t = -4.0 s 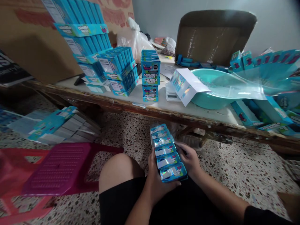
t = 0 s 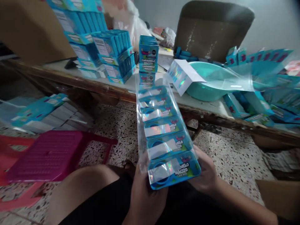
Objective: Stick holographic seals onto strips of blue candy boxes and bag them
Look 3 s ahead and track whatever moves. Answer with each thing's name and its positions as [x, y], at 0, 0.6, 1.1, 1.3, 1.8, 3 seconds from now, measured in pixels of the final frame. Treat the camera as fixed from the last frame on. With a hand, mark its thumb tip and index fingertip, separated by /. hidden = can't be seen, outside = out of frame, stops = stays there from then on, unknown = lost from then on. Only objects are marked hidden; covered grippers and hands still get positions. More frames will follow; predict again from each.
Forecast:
tray of blue candy boxes: [165, 134] [174, 141] [167, 139] [164, 138] stops
clear plastic bag: [162, 125] [173, 135] [169, 136] [166, 139] [165, 139] [166, 142]
left hand: [167, 171]/[160, 152] [168, 172]/[165, 167] [162, 169]/[161, 169] [162, 168]/[160, 172] [160, 165]/[152, 157] [166, 138]/[153, 130]
right hand: [177, 176]/[180, 145] [182, 169]/[182, 153] [180, 164]/[180, 154] [179, 163]/[178, 155] [179, 162]/[179, 157] [184, 132]/[175, 129]

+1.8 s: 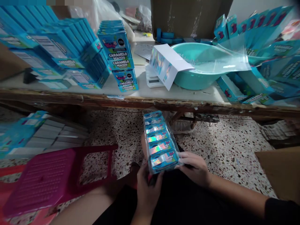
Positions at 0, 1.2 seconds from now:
left hand: [159, 171]/[150, 164] [158, 146]/[145, 135]
right hand: [178, 166]/[177, 162] [178, 133]/[169, 129]

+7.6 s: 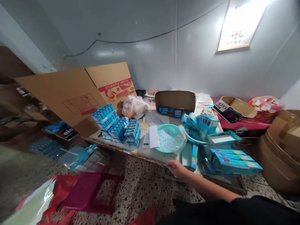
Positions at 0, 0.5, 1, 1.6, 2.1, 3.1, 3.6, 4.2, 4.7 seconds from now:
clear plastic bag: hidden hidden hidden hidden hidden [125, 127] [122, 126] [125, 128] [136, 128]
stack of clear plastic bags: [174, 144] [174, 135] [170, 136] [154, 129] [153, 133] [162, 141] [152, 128] stops
right hand: [168, 168]/[167, 169] [170, 150]/[165, 142] [175, 142]/[173, 142] [158, 133]/[156, 134] [154, 141]/[158, 146] [168, 129]/[174, 127] [138, 129]/[139, 129] [146, 123]/[146, 126] [145, 128]/[146, 136]

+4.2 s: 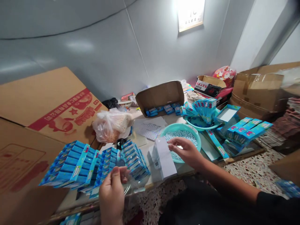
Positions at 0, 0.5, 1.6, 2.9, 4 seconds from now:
clear plastic bag: [138, 172] [157, 161] [181, 161] [155, 159] hidden
left hand: [120, 166]/[123, 168] [161, 172]/[155, 164] [178, 165]/[186, 165] [151, 179]/[153, 177] [155, 159]/[156, 150]
right hand: [169, 145]/[168, 146] [172, 153]/[177, 161] [188, 159]/[182, 158] [163, 128]/[161, 130] unknown

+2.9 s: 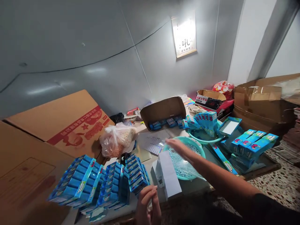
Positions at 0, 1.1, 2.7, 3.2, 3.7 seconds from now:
left hand: [154, 194]/[156, 191] [157, 172]/[158, 162] unknown

